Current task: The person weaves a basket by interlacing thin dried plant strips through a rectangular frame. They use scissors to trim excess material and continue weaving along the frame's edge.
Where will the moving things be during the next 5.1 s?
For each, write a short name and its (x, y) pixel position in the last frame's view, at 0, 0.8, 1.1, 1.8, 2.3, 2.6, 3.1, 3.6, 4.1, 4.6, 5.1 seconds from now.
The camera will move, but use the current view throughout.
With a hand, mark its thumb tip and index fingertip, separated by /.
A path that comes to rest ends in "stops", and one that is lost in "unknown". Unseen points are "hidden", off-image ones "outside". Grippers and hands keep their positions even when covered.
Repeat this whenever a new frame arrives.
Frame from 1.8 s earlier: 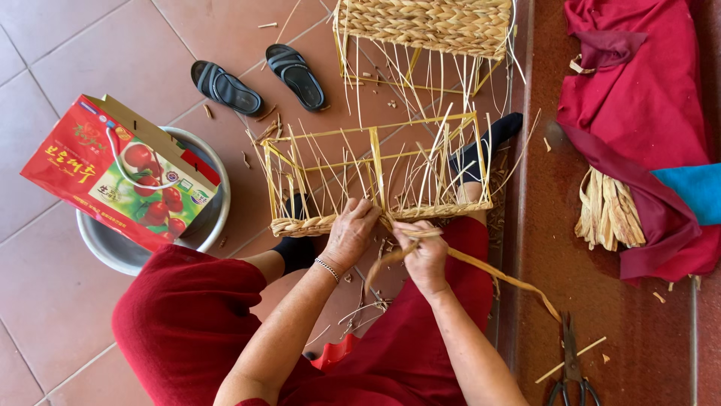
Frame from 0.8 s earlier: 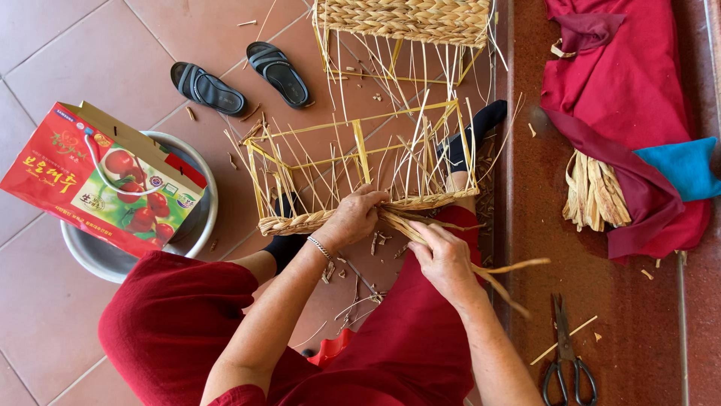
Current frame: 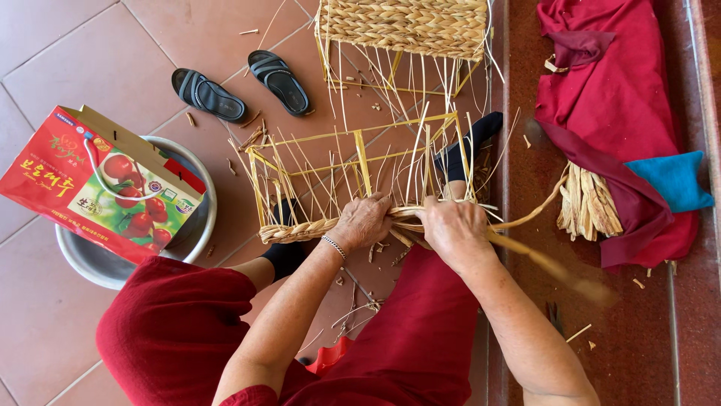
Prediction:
left hand: (388, 215)/(387, 208) (387, 224)/(393, 211) (386, 218)/(385, 212) (380, 218)/(376, 215) (383, 201)/(373, 172) (382, 207)/(393, 193) (379, 219)/(398, 201) (390, 219)/(405, 201) (407, 231)/(406, 212) (407, 223)/(407, 203) (400, 196)/(392, 187)
right hand: (425, 210)/(441, 217) (444, 212)/(454, 224) (440, 219)/(445, 217) (394, 204)/(402, 203) (397, 225)/(410, 215) (405, 237)/(408, 217) (397, 238)/(407, 222) (402, 222)/(405, 211) (419, 214)/(421, 213) (415, 204)/(421, 206) (412, 207)/(422, 213)

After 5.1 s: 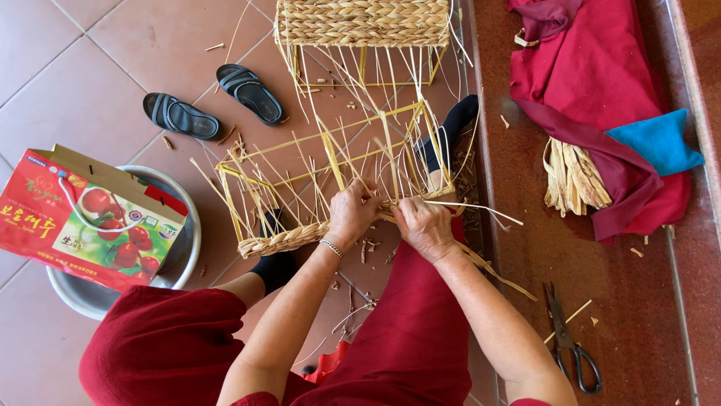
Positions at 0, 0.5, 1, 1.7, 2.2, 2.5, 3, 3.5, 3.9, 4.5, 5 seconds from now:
long dried plant strip: hidden hidden (562, 204) (480, 238) (469, 250) (465, 226) (448, 252) (448, 254) (504, 258) (518, 271) (509, 245)
left hand: (382, 194)/(372, 186) (369, 196)/(364, 180) (361, 200)/(359, 189) (435, 291)/(440, 285) (391, 310)/(385, 305) (422, 278)/(414, 282) (401, 304)/(395, 329) (367, 342)/(374, 360) (364, 312)/(360, 311) (374, 242)/(368, 223) (374, 224)/(374, 219)
right hand: (395, 204)/(405, 209) (487, 201)/(489, 200) (566, 196)/(567, 204) (408, 339)/(410, 338) (487, 237)/(471, 224) (445, 237)/(434, 234) (472, 213)/(462, 217) (477, 210)/(466, 213) (563, 230)/(549, 229) (407, 245)/(409, 244) (397, 215)/(404, 213)

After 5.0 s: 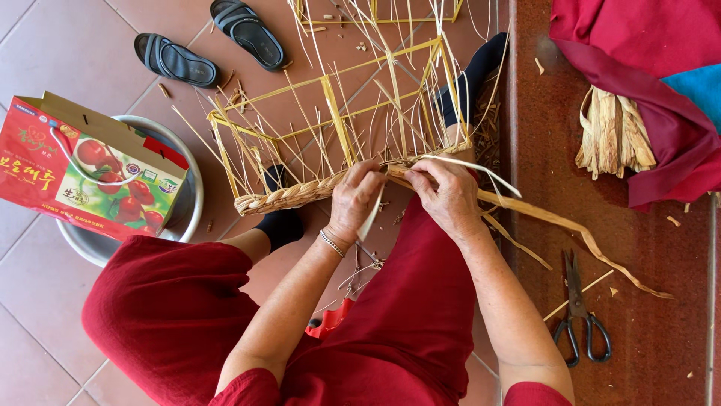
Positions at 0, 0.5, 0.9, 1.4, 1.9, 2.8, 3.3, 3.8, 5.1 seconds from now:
long dried plant strip: (530, 210) (533, 164) (537, 181) (544, 186) (548, 180) (545, 215) (536, 243) (545, 236) (544, 235)
left hand: (382, 183)/(382, 178) (384, 175)/(380, 170) (384, 154)/(370, 121) (399, 149)/(398, 138) (396, 158)/(397, 152) (405, 170)/(400, 163) (402, 151)/(394, 142) (389, 127)/(387, 119) (388, 125)/(387, 125)
right hand: (407, 174)/(415, 172) (392, 162)/(407, 162) (407, 195)/(423, 183) (430, 189)/(426, 170) (430, 166)/(418, 146) (427, 162)/(437, 156) (411, 162)/(430, 165) (414, 160)/(415, 151) (437, 109)/(435, 116)

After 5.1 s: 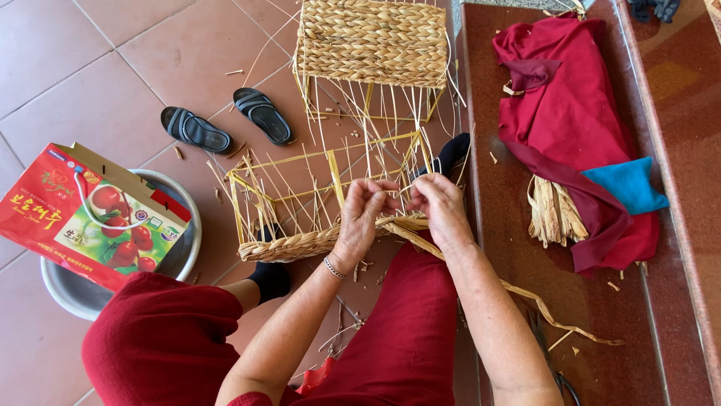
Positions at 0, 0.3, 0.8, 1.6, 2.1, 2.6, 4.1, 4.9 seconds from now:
black scissors: (548, 359) (548, 359) (548, 359) (548, 359) (549, 366) (546, 371) (403, 289) (398, 292)
thin pale reed piece: (389, 192) (356, 201) (328, 223) hidden hidden hidden (366, 234) (365, 226)
left hand: (380, 190)/(379, 190) (340, 192)/(339, 193) (310, 204)/(307, 204) (384, 228)/(390, 217) (379, 203)/(380, 204) (379, 214)/(380, 209) (383, 236)/(377, 234) (374, 229)/(371, 228)
right hand: (418, 182)/(416, 187) (462, 190)/(458, 191) (481, 209)/(478, 211) (501, 329)/(501, 328) (536, 381)/(552, 367) (531, 395)/(558, 386) (427, 303)/(379, 308) (412, 308)/(374, 312)

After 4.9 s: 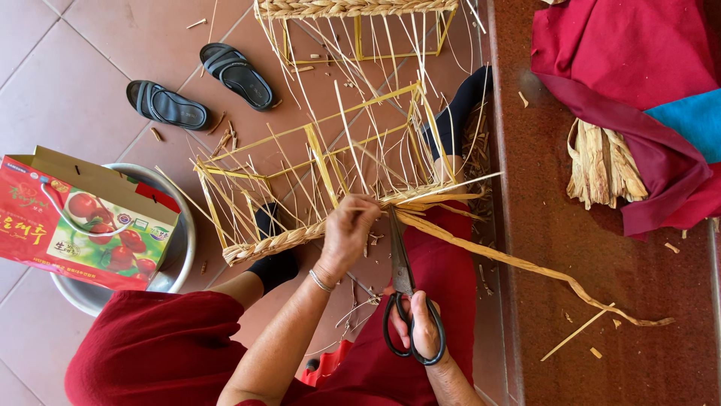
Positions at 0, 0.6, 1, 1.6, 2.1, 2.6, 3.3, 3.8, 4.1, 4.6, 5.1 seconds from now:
black scissors: (404, 286) (571, 303) (621, 366) outside (592, 379) (637, 378) outside stops
long dried plant strip: (530, 267) (516, 257) (516, 257) (516, 257) (516, 257) (516, 257) (533, 267) (531, 277) (548, 252) (572, 202) (544, 297)
thin pale reed piece: (363, 211) (415, 263) (410, 254) (551, 337) (586, 335) (588, 341) stops
left hand: (376, 209)/(372, 208) (391, 273)/(392, 273) (393, 265)/(396, 260) (509, 342)/(513, 338) (544, 343)/(541, 324) (415, 290)/(421, 282) (383, 204)/(387, 195) (387, 198)/(395, 195) (383, 206)/(397, 194) (399, 213)/(402, 197) (402, 193)/(397, 191)
right hand: (425, 291)/(386, 293) (549, 308)/(562, 300) (613, 336)/(614, 343) (577, 378)/(607, 390) (525, 370)/(564, 361) (566, 359)/(587, 355) (424, 218)/(428, 213) (414, 238)/(425, 212) (439, 228)/(448, 214) (440, 208)/(445, 213) (421, 216)/(432, 194)

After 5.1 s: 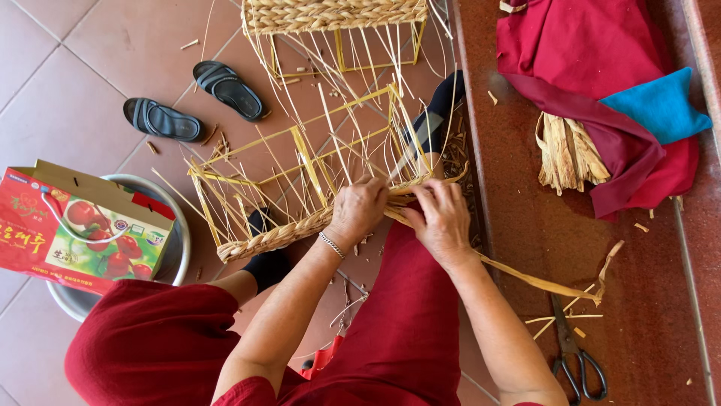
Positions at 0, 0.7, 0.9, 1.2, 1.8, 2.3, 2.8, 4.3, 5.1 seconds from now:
long dried plant strip: (524, 277) (521, 276) (525, 278) (523, 277) (525, 281) (509, 204) (534, 228) (528, 215) (538, 200)
left hand: (386, 189)/(381, 188) (365, 185)/(358, 168) (369, 184)/(360, 164) (375, 183)/(360, 151) (381, 189)/(386, 183) (385, 219)/(389, 184) (402, 205)/(394, 182) (387, 180)/(364, 136) (395, 205)/(404, 176)
right hand: (405, 210)/(414, 188) (390, 193)/(389, 176) (392, 179)/(399, 167) (382, 188)/(384, 181) (403, 222)/(405, 209) (392, 204)/(392, 197) (414, 198)/(429, 199) (405, 212)/(414, 198) (411, 184)/(412, 175)

